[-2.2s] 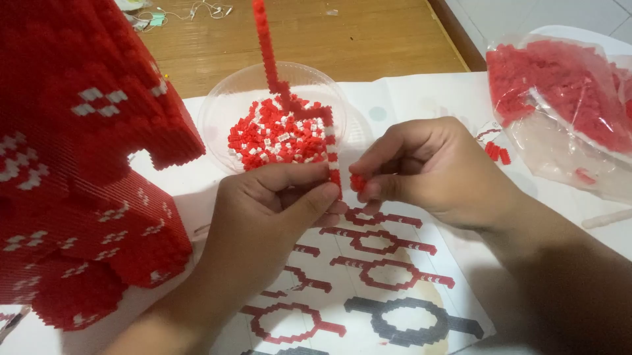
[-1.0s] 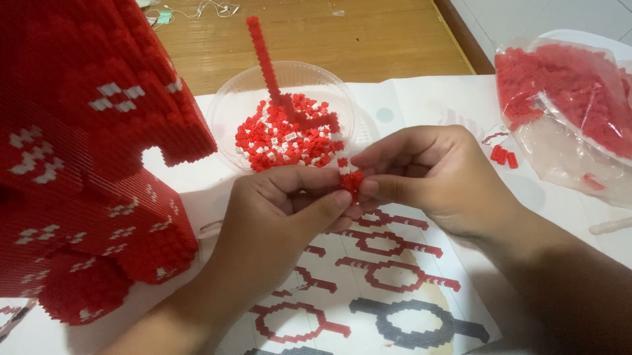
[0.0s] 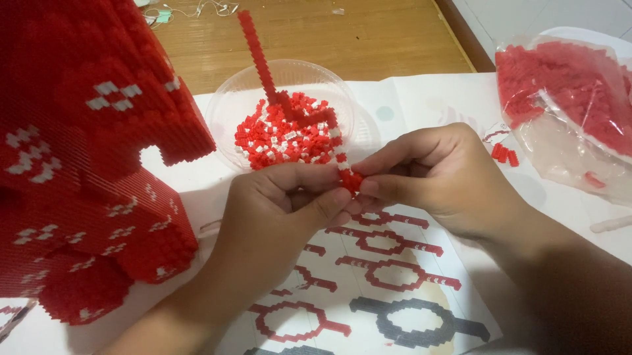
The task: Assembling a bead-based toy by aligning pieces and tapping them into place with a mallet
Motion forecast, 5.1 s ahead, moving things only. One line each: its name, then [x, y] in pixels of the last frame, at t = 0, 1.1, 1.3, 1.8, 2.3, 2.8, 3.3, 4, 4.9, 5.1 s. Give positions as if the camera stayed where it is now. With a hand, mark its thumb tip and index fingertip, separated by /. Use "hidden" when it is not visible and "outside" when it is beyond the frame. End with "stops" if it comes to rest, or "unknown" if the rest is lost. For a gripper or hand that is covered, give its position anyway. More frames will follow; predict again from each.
red and white zigzag block strip: [314, 118] [297, 119] [299, 118] [299, 113] [299, 113] [289, 115] [308, 112] [313, 115] [307, 128] [307, 128]
left hand: [347, 197]/[344, 174] [346, 201]/[336, 178] [336, 199]/[326, 176] [321, 192]/[313, 174] [320, 192]/[314, 174] [335, 197]/[328, 175] [343, 193]/[346, 168] [344, 193]/[345, 173] stops

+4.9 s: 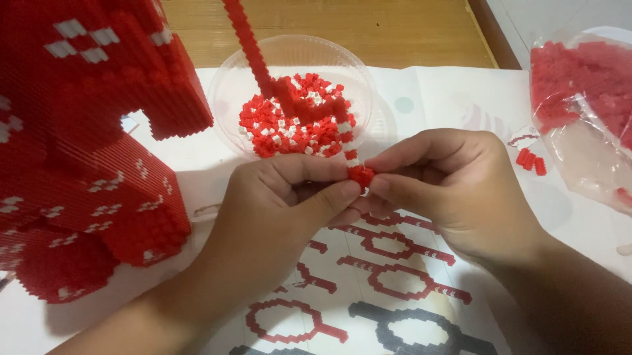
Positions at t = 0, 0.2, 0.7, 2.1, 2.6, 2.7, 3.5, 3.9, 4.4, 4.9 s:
red and white zigzag block strip: [320, 111] [321, 112] [322, 112] [321, 112] [323, 119] [326, 118] [312, 123] [327, 123] [347, 131] [347, 140]
small red block: [367, 177] [367, 176] [367, 177] [369, 180] [376, 184] [380, 183] [388, 182] [474, 166] [470, 155] [457, 158]
left hand: [356, 189]/[358, 172] [357, 189]/[359, 170] [356, 189]/[359, 173] [358, 193]/[364, 176] [365, 196]/[369, 184] [366, 198]/[370, 184] [355, 197]/[358, 187] [366, 206]/[359, 205] [369, 210]/[360, 222] [367, 216]/[367, 204]
right hand: [375, 184]/[374, 170] [371, 185]/[368, 165] [369, 188]/[369, 178] [373, 187]/[374, 177] [377, 194]/[380, 184] [376, 197]/[377, 188] [367, 196]/[374, 191] [425, 173]/[420, 161] [471, 158]/[464, 157] [452, 163]/[456, 167]

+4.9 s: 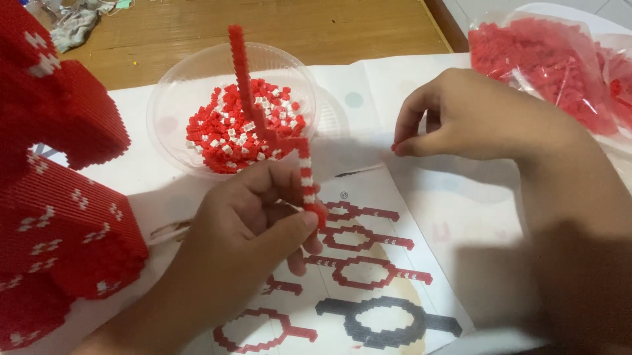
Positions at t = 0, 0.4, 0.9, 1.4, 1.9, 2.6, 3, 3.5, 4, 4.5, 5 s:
small oblong red block: [466, 137] [466, 137] [433, 139] [395, 142] [348, 146] [313, 186] [314, 188] [315, 190] [315, 192] [319, 186] [316, 193]
left hand: [315, 216]/[315, 204] [309, 212]/[315, 182] [313, 202]/[317, 180] [317, 215]/[317, 175] [322, 219]/[323, 169] [317, 210]/[303, 163] [315, 210]/[305, 166] [315, 212]/[304, 168] [316, 213]/[306, 169] [326, 229]/[309, 169] [327, 231]/[311, 173]
right hand: [399, 152]/[405, 155] [472, 134]/[483, 135] [480, 143]/[482, 152] [489, 133]/[471, 142] [340, 164]/[344, 147] [314, 198]/[319, 186] [313, 203]/[320, 188] [309, 197]/[315, 194] [319, 185]/[316, 184] [323, 183]/[323, 185] [322, 192]/[322, 190]

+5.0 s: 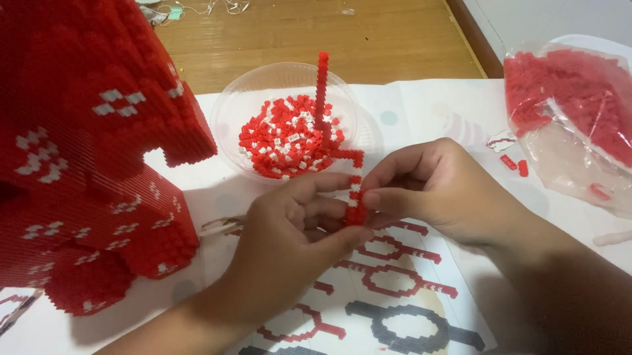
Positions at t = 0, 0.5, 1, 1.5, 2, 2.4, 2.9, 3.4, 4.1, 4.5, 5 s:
left hand: [371, 235]/[356, 182] [367, 231]/[352, 180] [367, 231]/[352, 183] [364, 231]/[350, 182] [359, 224]/[356, 176] [360, 224]/[362, 185] [362, 225]/[362, 185] [363, 228]/[360, 186] [363, 226]/[365, 192] [360, 225]/[363, 189] [371, 239]/[371, 190]

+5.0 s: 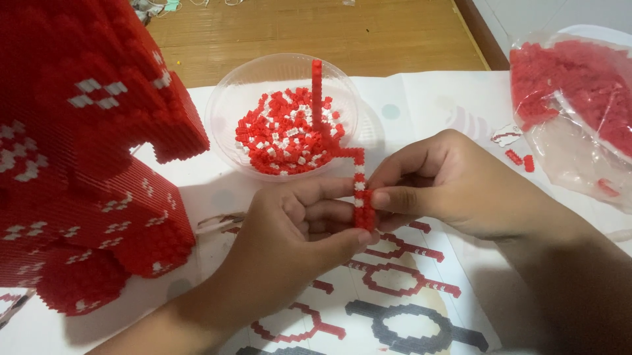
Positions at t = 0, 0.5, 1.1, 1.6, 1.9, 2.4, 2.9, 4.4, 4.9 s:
red and white zigzag block strip: [346, 152] [339, 154] [341, 156] [338, 155] [338, 156] stops
left hand: [373, 237]/[373, 186] [371, 234]/[369, 183] [371, 236]/[354, 178] [370, 235]/[355, 180] [372, 237]/[353, 176] [371, 235]/[354, 177] [372, 235]/[356, 179] [368, 235]/[364, 182] [370, 235]/[363, 183]

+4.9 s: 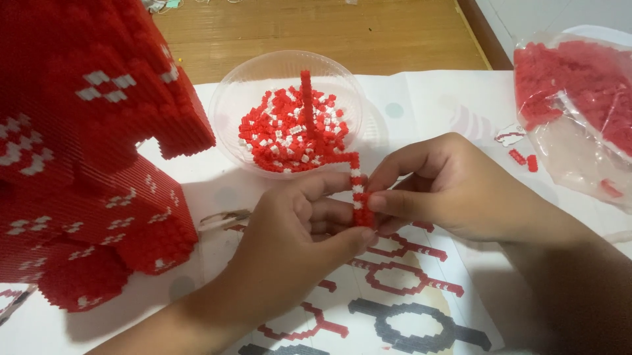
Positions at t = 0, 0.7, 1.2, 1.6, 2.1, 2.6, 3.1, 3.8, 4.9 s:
left hand: [375, 234]/[368, 181] [375, 234]/[357, 176] [371, 230]/[354, 170] [371, 231]/[357, 176] [374, 234]/[364, 178] [374, 233]/[379, 190] [376, 232]/[379, 189] [363, 213]/[370, 195] [363, 215]/[370, 201]

